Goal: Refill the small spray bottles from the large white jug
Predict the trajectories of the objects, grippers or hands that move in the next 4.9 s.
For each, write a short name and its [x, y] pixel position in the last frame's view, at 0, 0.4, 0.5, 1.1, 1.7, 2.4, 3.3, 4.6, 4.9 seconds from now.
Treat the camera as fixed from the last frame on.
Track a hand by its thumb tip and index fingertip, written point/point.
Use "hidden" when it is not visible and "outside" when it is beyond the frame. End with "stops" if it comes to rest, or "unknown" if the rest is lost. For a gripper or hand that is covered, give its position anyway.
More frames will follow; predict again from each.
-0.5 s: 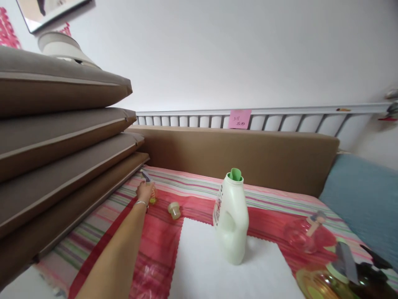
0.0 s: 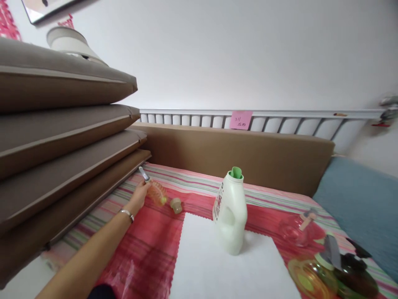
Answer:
ribbed yellow spray bottle: [157, 193] [190, 265] outside outside outside outside outside hidden hidden
grey spray head with tube: [144, 174] [160, 205] [169, 224] [189, 279] [187, 274] [174, 247] [179, 226] [179, 234] [179, 234]
left hand: [154, 179]/[153, 181] [169, 228]/[176, 216] [181, 256]/[189, 235] outside outside [186, 278]/[192, 269] [178, 237]/[178, 232] unknown

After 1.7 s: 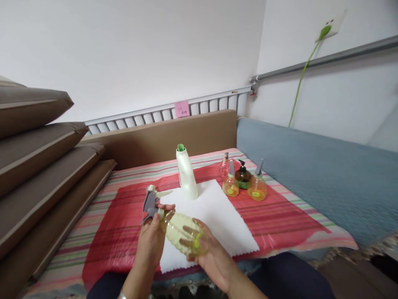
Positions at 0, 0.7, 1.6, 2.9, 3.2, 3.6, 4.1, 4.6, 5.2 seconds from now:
ribbed yellow spray bottle: [185, 233] [188, 234] [208, 240] hidden hidden [173, 228] [177, 222] [179, 221] [180, 222]
grey spray head with tube: [150, 203] [142, 199] [157, 203] [159, 208] stops
large white jug with green spout: [187, 173] [187, 173] [187, 173] [184, 172] [183, 171] [206, 188] [233, 218] [226, 212] [219, 209]
left hand: [159, 211]/[163, 207] [148, 204]/[154, 202] [158, 209]/[157, 206] unknown
right hand: [202, 230]/[194, 218] [205, 232]/[197, 222] [224, 238]/[215, 232] [186, 174]/[188, 175] [184, 168]/[185, 169] [207, 176]/[211, 178] [227, 201]/[226, 196] [217, 202]/[215, 194] [209, 197]/[209, 190]

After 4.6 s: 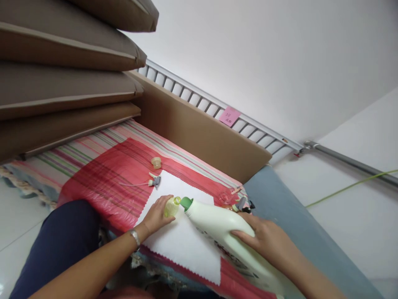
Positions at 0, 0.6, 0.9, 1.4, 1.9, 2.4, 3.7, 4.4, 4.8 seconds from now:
large white jug with green spout: [239, 245] [237, 238] [237, 235] [238, 232] [238, 230] stops
right hand: [234, 228]/[231, 218] [231, 219]/[230, 211] [231, 216]/[234, 213] [230, 212]/[233, 210] [230, 210]/[236, 209] stops

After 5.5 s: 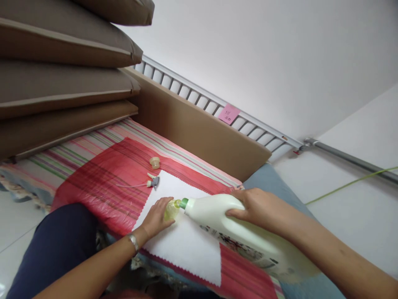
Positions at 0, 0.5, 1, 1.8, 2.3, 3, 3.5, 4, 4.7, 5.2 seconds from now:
ribbed yellow spray bottle: [171, 210] [171, 210] [171, 210] [171, 210] [171, 211] [171, 211] [170, 209] [167, 209] [149, 188] [113, 169]
large white jug with green spout: [243, 233] [242, 231] [242, 230] [242, 229] [241, 227] [242, 228] [235, 243] [210, 188] [195, 176] [197, 175]
left hand: [172, 219]/[174, 199] [172, 219]/[174, 199] [172, 219]/[174, 200] [172, 219]/[174, 200] [172, 219]/[173, 199] [172, 219]/[174, 199] [171, 217]/[173, 198] [168, 216]/[168, 197] [155, 194]/[148, 179] [118, 170]/[112, 156]
right hand: [230, 210]/[235, 209] [229, 210]/[235, 208] [229, 209]/[234, 207] [228, 208]/[233, 205] [228, 207]/[234, 205] [227, 206]/[233, 205] [232, 221]/[231, 219] [224, 196]/[225, 194] [204, 188]/[206, 186] [158, 181]/[160, 183]

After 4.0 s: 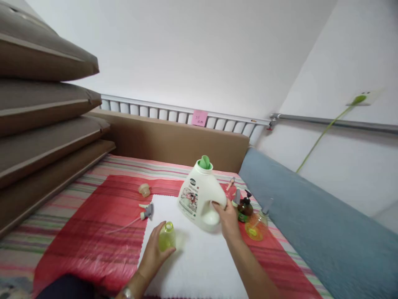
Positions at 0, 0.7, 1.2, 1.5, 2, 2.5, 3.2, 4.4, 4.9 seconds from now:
ribbed yellow spray bottle: [167, 238] [139, 224] [92, 222] [78, 232] [96, 242] [132, 243] [174, 245] stops
grey spray head with tube: [147, 211] [147, 211] [149, 211] [143, 210] [145, 199] [193, 187] [179, 219] [183, 225] [178, 226]
large white jug with green spout: [200, 198] [186, 190] stops
left hand: [170, 245]/[164, 224] [147, 228]/[137, 214] [96, 221]/[89, 207] [85, 236]/[75, 219] [103, 250]/[94, 226] unknown
right hand: [214, 201]/[216, 198] [197, 199]/[200, 196] [151, 211]/[154, 212] [143, 207]/[148, 206] [144, 193]/[145, 196] [198, 186]/[197, 184] [181, 224]/[181, 223] [173, 240]/[174, 226] [171, 239]/[174, 225]

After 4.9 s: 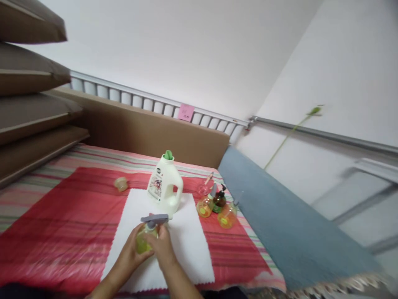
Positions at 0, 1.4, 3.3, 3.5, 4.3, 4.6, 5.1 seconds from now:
grey spray head with tube: [154, 219] [155, 233] [149, 218] [152, 225] [148, 219] [147, 216] [151, 220]
right hand: [145, 233]/[149, 219] [147, 224]/[145, 211] [145, 221]/[152, 210] [145, 212]/[146, 200] unknown

